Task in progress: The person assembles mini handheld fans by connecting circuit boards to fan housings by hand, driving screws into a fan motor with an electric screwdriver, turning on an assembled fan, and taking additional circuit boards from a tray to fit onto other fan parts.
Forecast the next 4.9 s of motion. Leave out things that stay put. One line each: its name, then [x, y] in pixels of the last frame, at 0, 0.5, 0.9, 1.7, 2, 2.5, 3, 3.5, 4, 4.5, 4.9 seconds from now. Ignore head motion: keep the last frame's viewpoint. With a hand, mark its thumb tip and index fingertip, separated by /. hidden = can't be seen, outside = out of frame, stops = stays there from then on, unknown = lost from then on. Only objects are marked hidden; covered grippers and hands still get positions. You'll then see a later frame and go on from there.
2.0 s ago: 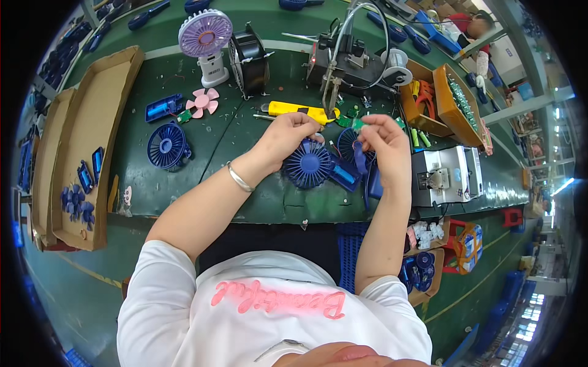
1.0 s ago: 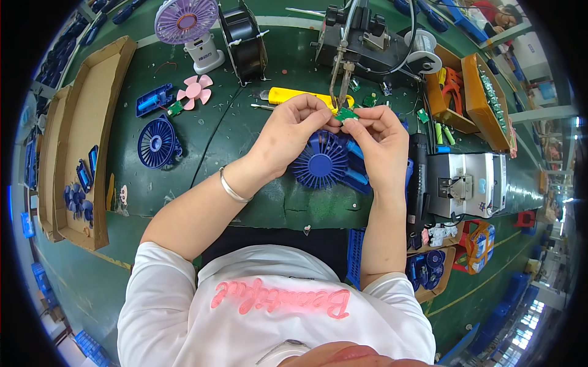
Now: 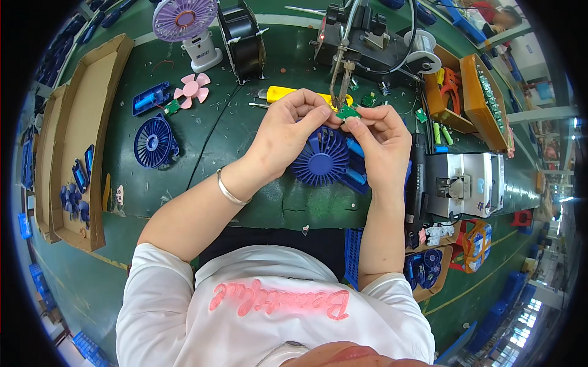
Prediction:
blue round fan head with grille: [320, 159] [320, 161] [317, 161] [320, 162] [320, 163] [319, 170] [319, 172] [316, 166] stops
small green circuit board: [348, 113] [347, 114] [344, 116] [347, 115] [346, 115] [347, 121] [353, 119] [360, 119] stops
left hand: [328, 108]/[330, 110] [330, 112]/[331, 115] [332, 113]/[330, 115] [335, 111]/[332, 114] [333, 112]/[332, 116] [334, 120]/[335, 123] [339, 138]/[330, 133] [326, 166]/[325, 146] stops

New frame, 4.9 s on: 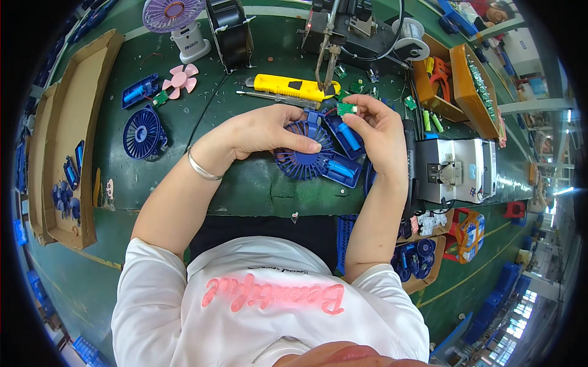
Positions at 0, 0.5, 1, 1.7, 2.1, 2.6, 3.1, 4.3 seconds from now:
blue round fan head with grille: [304, 152] [297, 150] [305, 150] [305, 150] [307, 155] [298, 146] [289, 155] [267, 172]
small green circuit board: [347, 109] [342, 104] [349, 106] [342, 105] [342, 109] [342, 102] [340, 120] [321, 126]
blue handle housing with battery: [347, 137] [343, 135] [348, 136] [347, 136] [347, 141] [345, 133] [346, 150] [340, 146]
left hand: [317, 150]/[315, 135] [315, 148]/[311, 134] [322, 147]/[314, 132] [321, 144]/[314, 135] [323, 152]/[316, 142] [310, 143]/[309, 126] [320, 127]/[319, 131] [319, 144]/[319, 146]
right hand: [344, 119]/[346, 103] [342, 116]/[343, 101] [346, 116]/[346, 101] [341, 114]/[342, 102] [341, 118]/[343, 107] [341, 111]/[342, 97] [341, 132]/[341, 112] [335, 128]/[334, 119]

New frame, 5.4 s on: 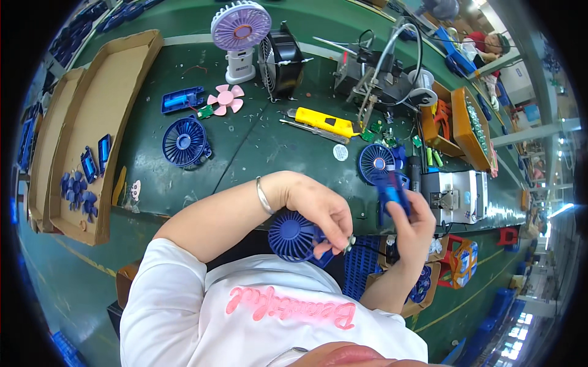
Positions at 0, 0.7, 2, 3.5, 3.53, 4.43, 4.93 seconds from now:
blue round fan head with grille: [293, 236] hidden [321, 221] [314, 230] [316, 229] [320, 228] [321, 221]
small green circuit board: [349, 244] [361, 191] [364, 198] [356, 196] [356, 196] [346, 184] [355, 186]
blue handle housing with battery: [392, 194] [240, 141] stops
blue handle housing with battery: [322, 258] [375, 218] hidden [363, 213] [363, 213] [406, 211] [376, 194]
left hand: [344, 250]/[332, 255] [348, 174]/[340, 194] [353, 203]/[354, 203] [362, 191]/[349, 199] [362, 191]/[349, 200] [351, 171]/[343, 177] [352, 185]/[355, 170]
right hand: [390, 204]/[397, 193] [204, 323]/[215, 287] [358, 208]/[369, 184] [364, 199]/[367, 194] [364, 200]/[366, 195] [387, 210]/[389, 213] [358, 187]/[360, 175]

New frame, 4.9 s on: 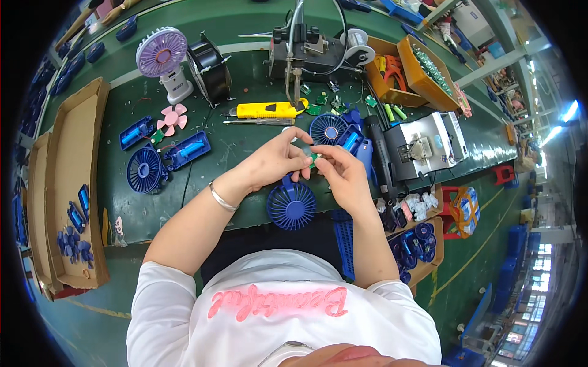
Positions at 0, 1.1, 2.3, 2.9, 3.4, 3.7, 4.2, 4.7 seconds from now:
blue round fan head with grille: [291, 205] [282, 170] [283, 153] [284, 179] [290, 180] [296, 192] [286, 192] [285, 195]
small green circuit board: [314, 161] [305, 130] [301, 111] [318, 105] stops
left hand: [311, 161]/[313, 146] [296, 132]/[298, 135] [286, 112]/[289, 113] [297, 139]/[298, 146] [299, 137]/[298, 145] [308, 149]/[306, 159] [302, 154]/[301, 161] [302, 157]/[302, 162]
right hand: [319, 161]/[318, 149] [309, 123]/[310, 125] [309, 107]/[308, 109] [333, 105]/[328, 101] [345, 101]/[339, 96] [356, 111]/[350, 106] [340, 102]/[334, 99] [385, 92]/[390, 83]

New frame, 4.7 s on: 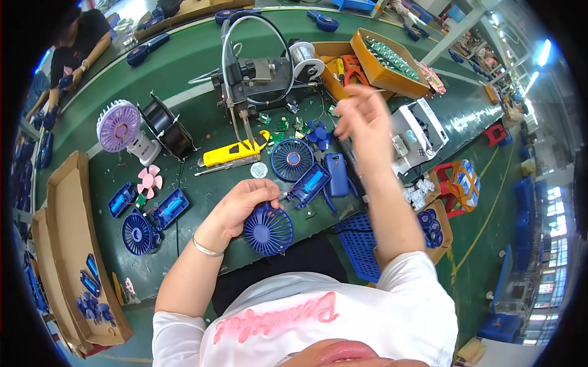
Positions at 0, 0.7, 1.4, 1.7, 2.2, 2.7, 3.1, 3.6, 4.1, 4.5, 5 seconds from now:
blue round fan head with grille: [268, 230] [271, 230] [269, 230] [279, 232] [277, 232] [278, 233] [278, 233] [277, 234] [282, 228] [275, 231] [277, 221]
small green circuit board: hidden hidden hidden hidden hidden hidden hidden hidden [422, 66] [363, 64] [305, 124]
left hand: [276, 191]/[278, 195] [281, 192]/[280, 196] [279, 195]/[281, 197] [290, 197]/[292, 199] [291, 198]/[293, 201] [292, 201]/[294, 203] [293, 202]/[293, 204] [293, 202]/[293, 203] [293, 190]/[295, 193] [284, 194]/[285, 197] [275, 178]/[280, 182]
right hand: [343, 104]/[347, 91] [388, 63]/[385, 62] [390, 54]/[398, 52] [414, 63]/[414, 66] [414, 58]/[416, 60] [408, 64]/[413, 61] [409, 61]/[414, 65] [410, 60]/[412, 64] [423, 64]/[426, 62] [369, 67]/[369, 63] [309, 126]/[307, 113]

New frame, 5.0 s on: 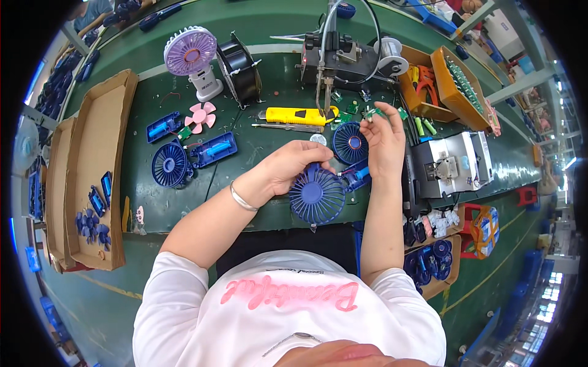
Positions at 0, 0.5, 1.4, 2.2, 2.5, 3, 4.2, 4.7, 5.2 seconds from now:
blue round fan head with grille: [317, 196] [314, 174] [318, 169] [319, 163] [319, 163] [318, 162] [321, 175] [318, 171] [317, 168]
small green circuit board: [372, 114] [336, 132] [336, 129] [334, 123] [334, 123] [334, 123] [335, 130] [333, 127] [334, 125]
left hand: [330, 154]/[333, 160] [318, 133]/[319, 136] [320, 125]/[323, 128] [320, 119]/[321, 120] [319, 119]/[320, 120] [320, 118]/[320, 119] [322, 130]/[325, 132] [320, 126]/[323, 129] [321, 123]/[323, 126]
right hand: [375, 117]/[377, 104] [343, 131]/[340, 122] [336, 138]/[339, 122] [334, 132]/[338, 116] [334, 132]/[338, 116] [335, 131]/[337, 116] [336, 137]/[335, 123] [335, 134]/[334, 118] [336, 133]/[337, 116]

